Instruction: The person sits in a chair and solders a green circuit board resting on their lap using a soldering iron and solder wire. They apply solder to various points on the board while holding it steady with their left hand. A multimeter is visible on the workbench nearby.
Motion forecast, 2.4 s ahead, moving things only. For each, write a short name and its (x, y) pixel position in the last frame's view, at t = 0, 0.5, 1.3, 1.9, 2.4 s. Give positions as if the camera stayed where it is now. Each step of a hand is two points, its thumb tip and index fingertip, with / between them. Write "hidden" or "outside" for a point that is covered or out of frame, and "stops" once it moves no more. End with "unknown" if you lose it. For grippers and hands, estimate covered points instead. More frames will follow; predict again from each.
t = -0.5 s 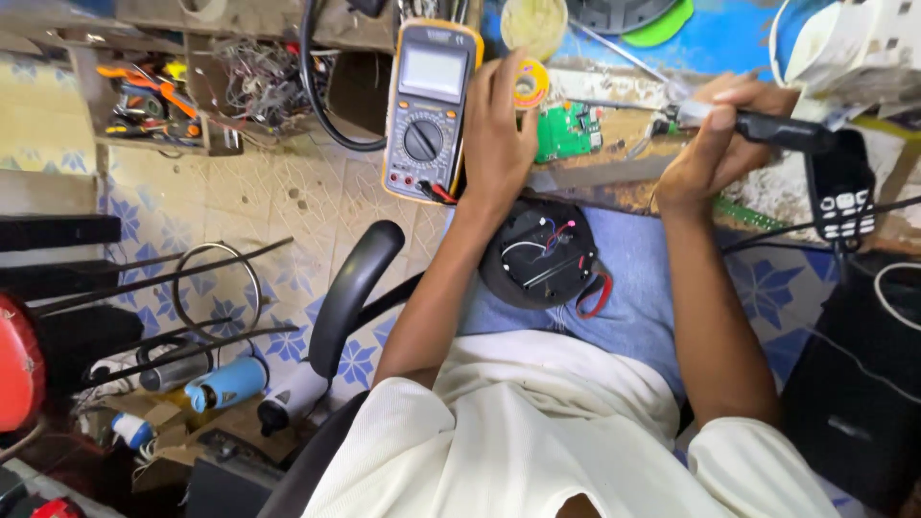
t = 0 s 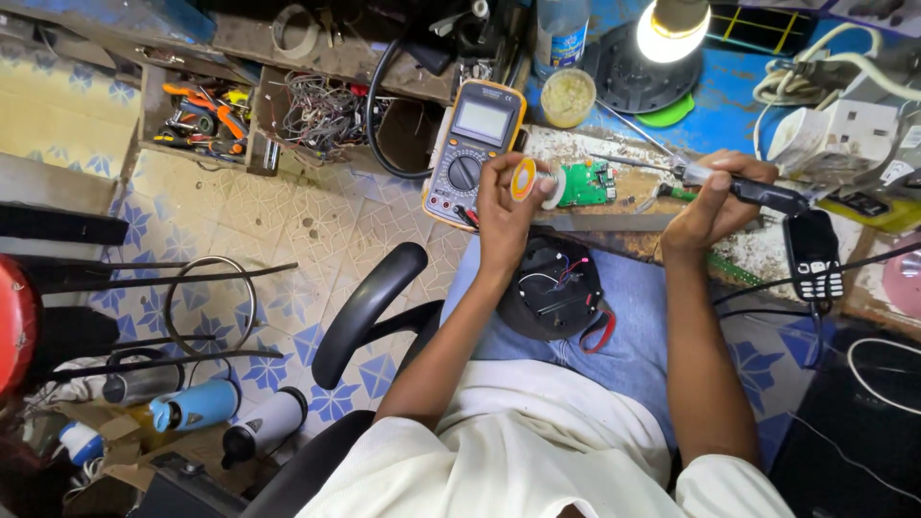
solder wire spool with yellow label: (532, 181) (505, 202) (538, 214) (553, 208) (545, 172)
black-handled soldering iron: (737, 187) (724, 165) (708, 208) (710, 221) (722, 200)
left hand: (547, 184)/(522, 162) (532, 202)/(527, 193) (550, 221)/(542, 203) (564, 211)/(557, 203) (554, 180)/(547, 151)
right hand: (725, 174)/(722, 172) (703, 150)/(706, 140) (712, 203)/(698, 202) (712, 219)/(734, 205) (730, 193)/(714, 189)

